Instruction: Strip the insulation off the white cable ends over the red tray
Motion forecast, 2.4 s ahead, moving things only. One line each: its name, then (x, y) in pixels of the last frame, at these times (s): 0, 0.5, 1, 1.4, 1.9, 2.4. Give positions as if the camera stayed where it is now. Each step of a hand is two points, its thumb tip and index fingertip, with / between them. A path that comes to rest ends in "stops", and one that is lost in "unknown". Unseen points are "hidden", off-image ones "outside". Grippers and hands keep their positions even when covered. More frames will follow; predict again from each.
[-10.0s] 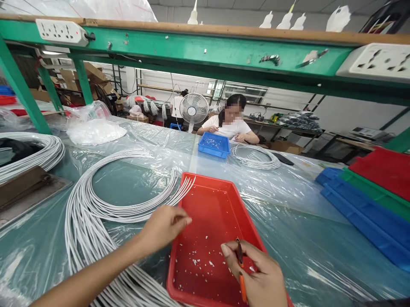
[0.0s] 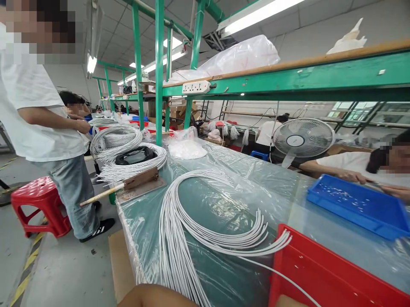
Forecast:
white cable: hidden (299, 273) (314, 285) outside (270, 306) outside

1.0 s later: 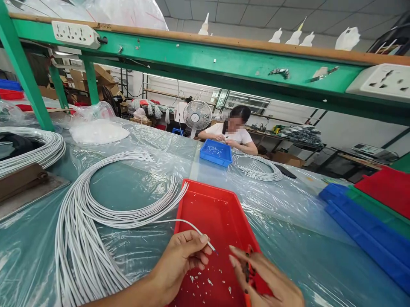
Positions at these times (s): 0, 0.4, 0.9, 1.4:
orange-handled scissors: hidden (243, 286) (266, 278) (259, 286)
white cable: (186, 222) (187, 237) (162, 259) (190, 249)
left hand: (210, 235)/(209, 248) (218, 252)/(218, 272) (216, 271)/(232, 278) (220, 281)/(233, 277)

